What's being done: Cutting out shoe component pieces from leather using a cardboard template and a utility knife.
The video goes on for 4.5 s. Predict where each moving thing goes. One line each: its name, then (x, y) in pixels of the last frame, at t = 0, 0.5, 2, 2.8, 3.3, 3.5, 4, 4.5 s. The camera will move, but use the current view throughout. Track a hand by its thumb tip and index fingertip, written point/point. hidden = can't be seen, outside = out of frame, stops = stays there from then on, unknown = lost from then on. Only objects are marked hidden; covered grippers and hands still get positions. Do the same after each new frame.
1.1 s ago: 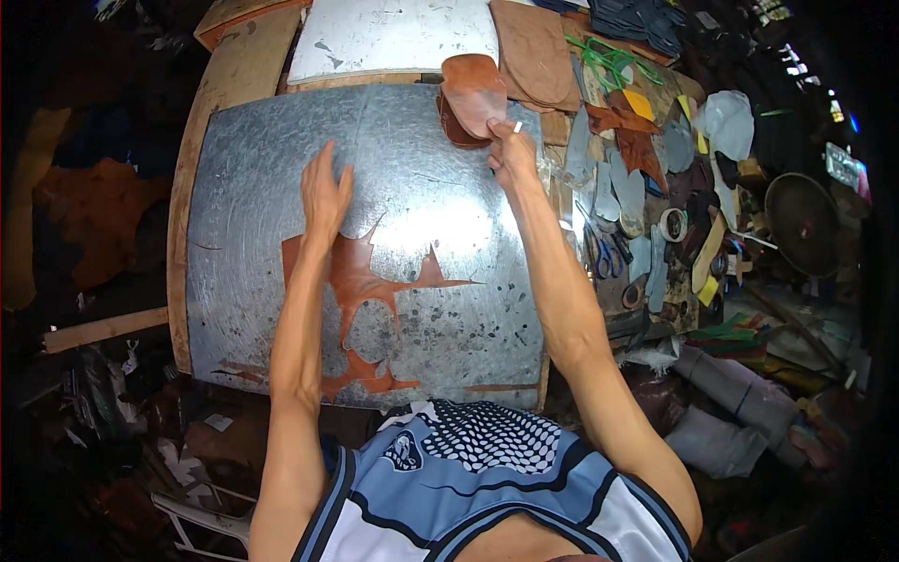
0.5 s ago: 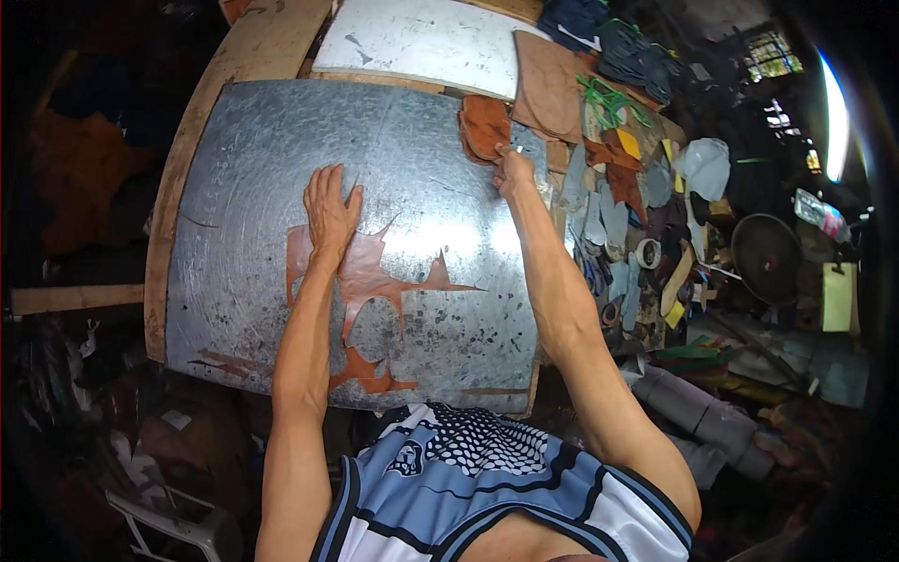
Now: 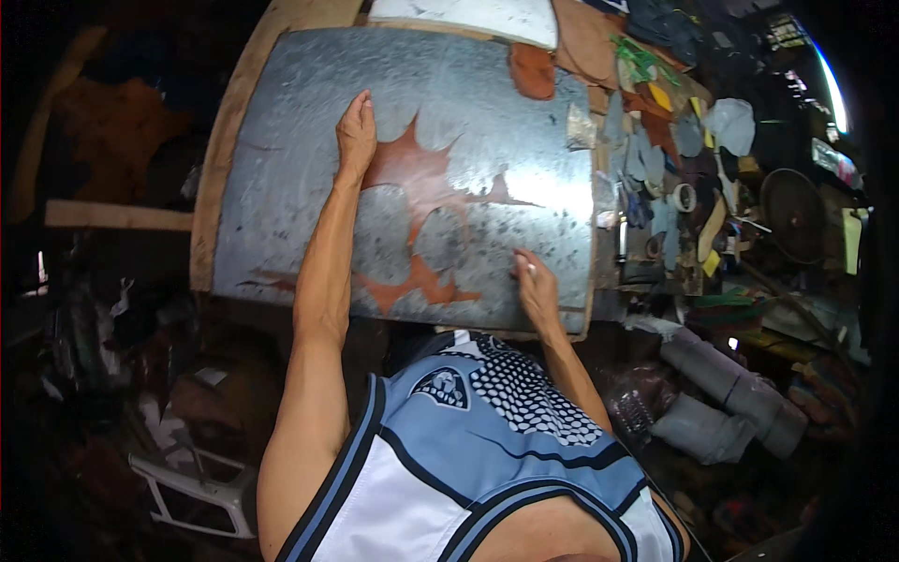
large jagged brown leather remnant: (412, 166) (412, 166) (412, 166) (412, 166) (367, 171) (369, 169) stops
curved brown leather offcut: (419, 285) (395, 291) (395, 315) (395, 315) (395, 315) (398, 328) hidden hidden
small pointed leather offcut: (500, 192) (500, 192) (500, 192) (500, 192) (500, 192) (500, 192) (500, 192) (480, 224)
slim utility knife: hidden hidden hidden (392, 212) (407, 161) (398, 158) (440, 225) (432, 223)
white cigarette: (531, 267) (435, 290) hidden hidden hidden hidden hidden hidden
left hand: (368, 110)/(362, 100) (409, 213)/(382, 178) (384, 248)/(378, 233) (381, 211)/(375, 190) (397, 226)/(375, 197) (381, 272)/(369, 247) (398, 227)/(402, 204) (423, 213)/(439, 209)
right hand: (517, 257)/(513, 249) (427, 292)/(441, 272) (609, 217)/(620, 201) (418, 230)/(402, 209) (417, 182)/(416, 152) (410, 174)/(405, 145) (448, 239)/(447, 221) (431, 236)/(439, 220)

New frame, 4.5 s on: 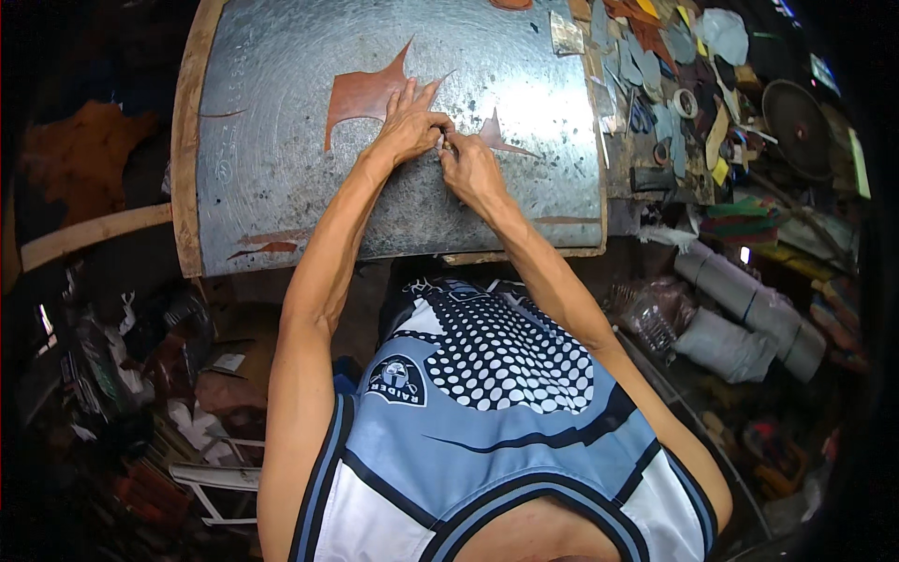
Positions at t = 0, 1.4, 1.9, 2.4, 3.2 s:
large jagged brown leather remnant: (375, 93) (392, 103) (537, 205) (673, 28) (670, 36)
slim utility knife: (444, 139) (589, 284) (589, 182) (673, 93) (679, 210)
left hand: (433, 132)/(448, 127) (388, 83)/(386, 70) (520, 167)/(525, 137) (443, 175)/(418, 140) (480, 168)/(451, 130)
right hand: (446, 152)/(450, 136) (580, 285)/(585, 279) (576, 194)/(566, 185) (695, 66)/(688, 66) (678, 215)/(686, 200)

